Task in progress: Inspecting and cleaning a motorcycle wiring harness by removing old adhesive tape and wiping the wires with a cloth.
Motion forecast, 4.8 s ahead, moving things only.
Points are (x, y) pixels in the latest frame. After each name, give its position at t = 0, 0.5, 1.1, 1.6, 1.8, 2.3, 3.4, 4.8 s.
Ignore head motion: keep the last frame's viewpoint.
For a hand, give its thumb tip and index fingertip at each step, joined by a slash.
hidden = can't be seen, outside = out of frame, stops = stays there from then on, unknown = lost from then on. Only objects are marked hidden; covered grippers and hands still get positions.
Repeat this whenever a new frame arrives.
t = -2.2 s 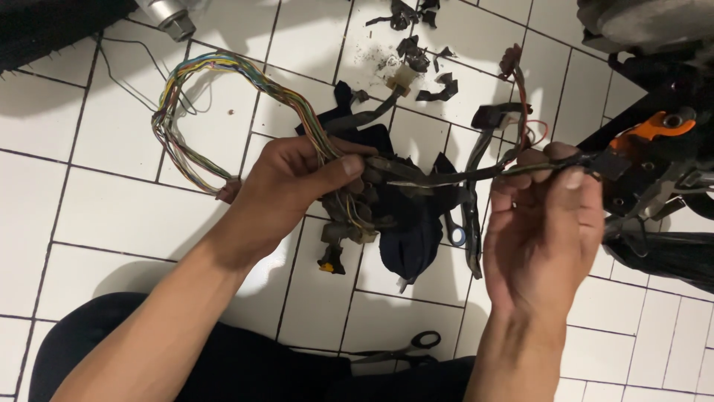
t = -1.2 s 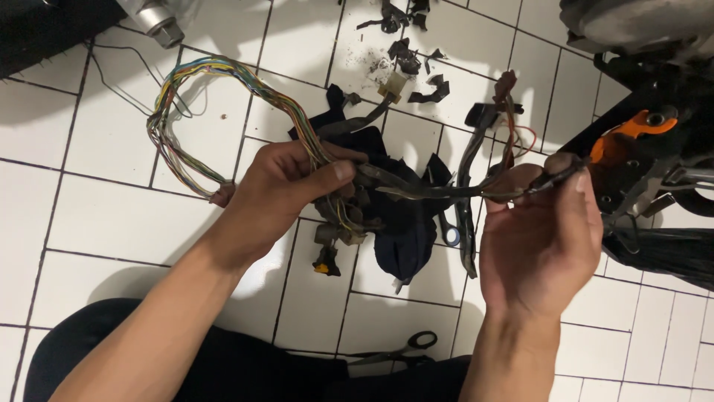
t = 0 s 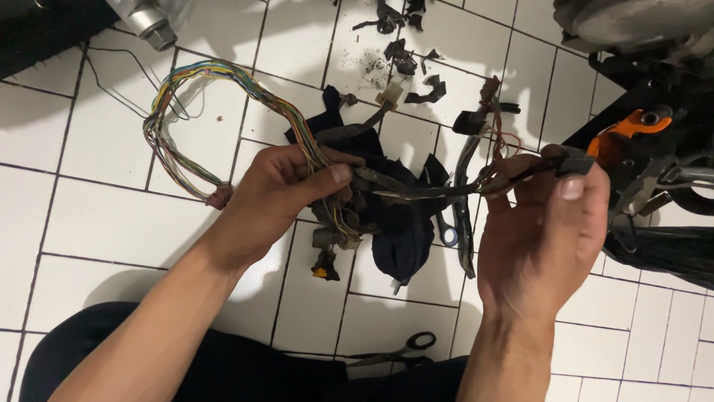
motorcycle wiring harness: (331, 179) (332, 181) (341, 187) (336, 184) (335, 183) (335, 183) (334, 184) (342, 193)
left hand: (342, 175)/(357, 163) (345, 178)/(359, 167) (353, 190)/(367, 180) (350, 183)/(364, 174) (349, 185)/(364, 176) (349, 184)/(363, 174) (348, 184)/(363, 175) (358, 194)/(372, 186)
right hand: (570, 183)/(546, 171) (553, 163)/(562, 161) (505, 179)/(521, 153) (522, 203)/(551, 215) (522, 202)/(554, 214) (523, 202)/(550, 219) (506, 234)/(541, 192) (514, 213)/(565, 194)

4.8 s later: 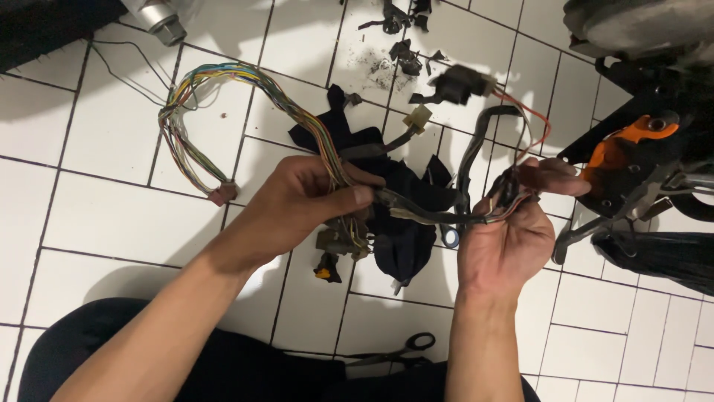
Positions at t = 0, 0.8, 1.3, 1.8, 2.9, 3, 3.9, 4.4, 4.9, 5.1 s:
motorcycle wiring harness: (348, 192) (353, 194) (353, 196) (353, 193) (352, 191) (353, 190) (355, 189) (350, 187) (341, 177) (336, 177)
left hand: (364, 194)/(378, 186) (369, 200)/(381, 187) (370, 204)/(383, 191) (370, 200)/(382, 187) (370, 201)/(381, 176) (372, 199)/(384, 173) (372, 200)/(385, 174) (367, 196)/(382, 172) (352, 164)/(375, 175) (348, 161)/(371, 176)
right hand: (519, 216)/(570, 198) (509, 194)/(544, 176) (513, 186)/(535, 180) (531, 181)/(538, 193) (502, 211)/(531, 183) (499, 210)/(524, 170) (497, 208)/(513, 163) (496, 205)/(512, 165) (504, 185)/(459, 167) (475, 166)/(462, 151)

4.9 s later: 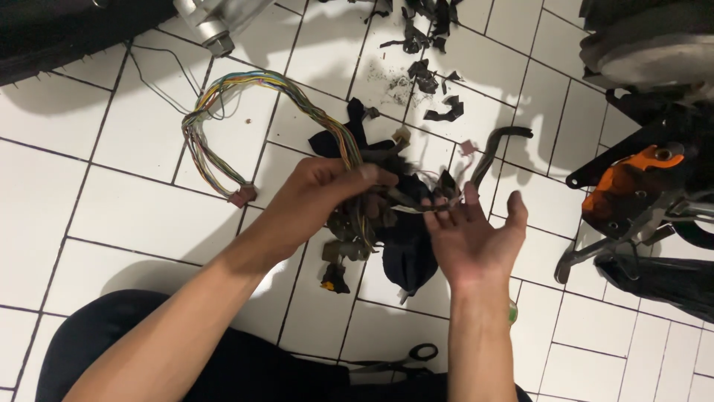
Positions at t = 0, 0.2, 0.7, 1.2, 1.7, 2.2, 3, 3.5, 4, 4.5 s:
motorcycle wiring harness: (357, 184) (352, 185) (339, 179) (334, 181) (346, 190) (361, 187) (378, 200) (360, 188) (356, 185) (357, 150)
left hand: (372, 173)/(391, 184) (368, 170)/(388, 185) (354, 155)/(355, 186) (356, 157)/(369, 170) (376, 184)/(386, 183) (376, 180)/(389, 194) (390, 206)/(390, 208) (371, 184)/(378, 186) (367, 181)/(375, 179) (366, 143)/(367, 145)
right hand: (511, 199)/(467, 180) (484, 180)/(471, 166) (471, 195)/(486, 151) (490, 186)/(487, 171) (427, 191)/(458, 157) (439, 185)/(458, 158) (461, 168)/(465, 161) (469, 171)/(466, 146) (452, 170)/(470, 162) (473, 222)/(477, 230)

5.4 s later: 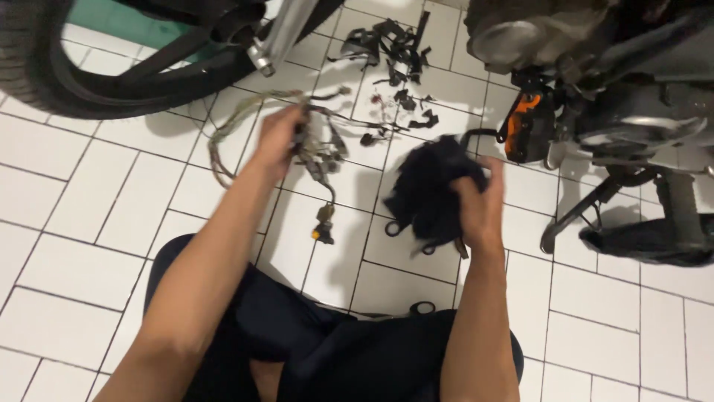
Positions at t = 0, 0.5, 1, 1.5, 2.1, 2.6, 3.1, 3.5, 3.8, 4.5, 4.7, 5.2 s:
motorcycle wiring harness: (303, 125) (246, 147) (240, 146) (240, 152) (248, 155) (246, 154) (245, 159) (254, 159) (256, 161) (264, 165) (263, 165) (263, 158)
dark navy cloth: (431, 190) (358, 224) (306, 171) (328, 132) (364, 146) (383, 118) (398, 124) (391, 127) (419, 148) (411, 133) (388, 159) (400, 155)
pile of old black tape scraps: (399, 61) (399, 61) (399, 61) (399, 61) (399, 61) (369, 52) (379, 61) stops
left hand: (304, 116)/(308, 118) (231, 153)/(256, 131) (223, 157)/(253, 138) (223, 161)/(250, 144) (228, 163)/(256, 147) (229, 165)/(258, 147) (230, 166)/(255, 150) (236, 172)/(258, 154) (239, 171)/(262, 155) (246, 176)/(266, 161) (246, 175)/(268, 159) (245, 171)/(269, 155)
right hand: (457, 179)/(469, 162) (325, 205)/(342, 182) (289, 174)/(293, 148) (324, 136)/(332, 115) (377, 146)/(394, 128) (403, 113)/(418, 111) (421, 126)/(435, 133) (416, 127)/(431, 127) (440, 148)/(457, 154) (428, 133)/(441, 135) (403, 159)/(422, 155) (415, 160)/(435, 154)

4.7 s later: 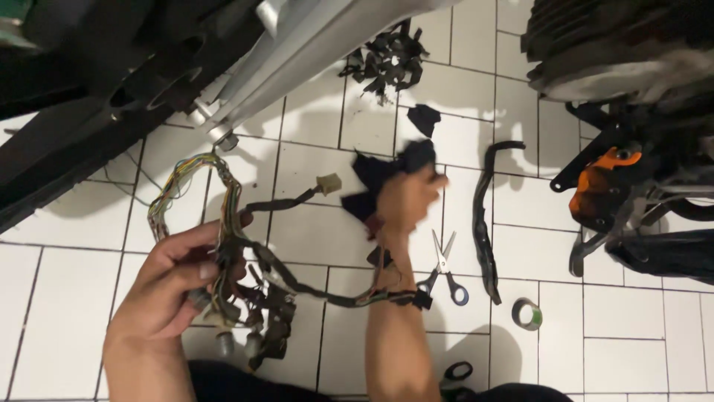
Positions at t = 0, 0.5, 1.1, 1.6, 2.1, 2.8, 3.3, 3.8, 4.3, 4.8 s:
motorcycle wiring harness: (232, 243) (232, 237) (220, 244) (221, 239) (217, 248) (220, 241) (229, 243) (215, 235) (214, 237) (254, 232)
dark navy cloth: (387, 179) (405, 177) (342, 181) (416, 235) (388, 159) (430, 143) (482, 189) (437, 239) (395, 143) (347, 189)
long black cable sleeve: (479, 218) (479, 218) (479, 218) (479, 218) (479, 218) (479, 218) (559, 217) (567, 246) stops
blue-handled scissors: (443, 268) (443, 268) (443, 268) (443, 268) (443, 268) (455, 306) (462, 327) (481, 330) stops
left hand: (212, 271)/(237, 230) (210, 268)/(238, 225) (199, 270)/(224, 231) (200, 273)/(228, 227) (196, 281)/(219, 231) (201, 273)/(227, 231) (207, 272)/(233, 225) (196, 268)/(226, 221) (200, 263)/(226, 216) (242, 254)/(254, 203)
right hand: (404, 174)/(427, 167) (424, 179)/(447, 169) (353, 178)/(371, 163) (436, 238)/(448, 239) (408, 148)/(431, 145) (451, 137)/(462, 141) (493, 185)/(530, 195) (456, 235)/(472, 223) (409, 150)/(441, 127) (347, 204)/(379, 169)

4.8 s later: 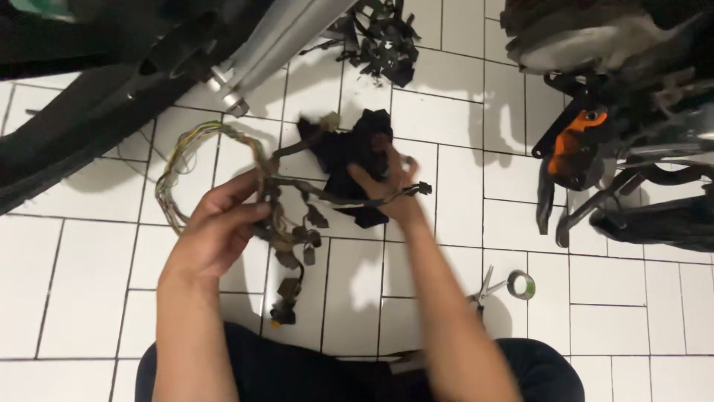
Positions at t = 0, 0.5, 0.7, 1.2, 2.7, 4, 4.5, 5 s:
motorcycle wiring harness: (270, 190) (302, 151) (328, 163) (312, 172) (316, 177) (311, 174) (318, 174) (312, 177)
dark navy cloth: (351, 156) (348, 141) stops
left hand: (260, 209)/(269, 166) (305, 167)/(307, 129) (335, 179)/(335, 137) (327, 158)/(314, 159) (337, 171)/(329, 164) (317, 158)/(319, 157) (328, 164)/(322, 189) (318, 164)/(317, 187)
right hand: (353, 174)/(381, 140) (391, 177)/(376, 167) (376, 161)/(367, 160) (371, 166)/(366, 164) (390, 161)/(388, 155) (381, 166)/(359, 172) (355, 182)/(353, 174) (357, 183)/(355, 176)

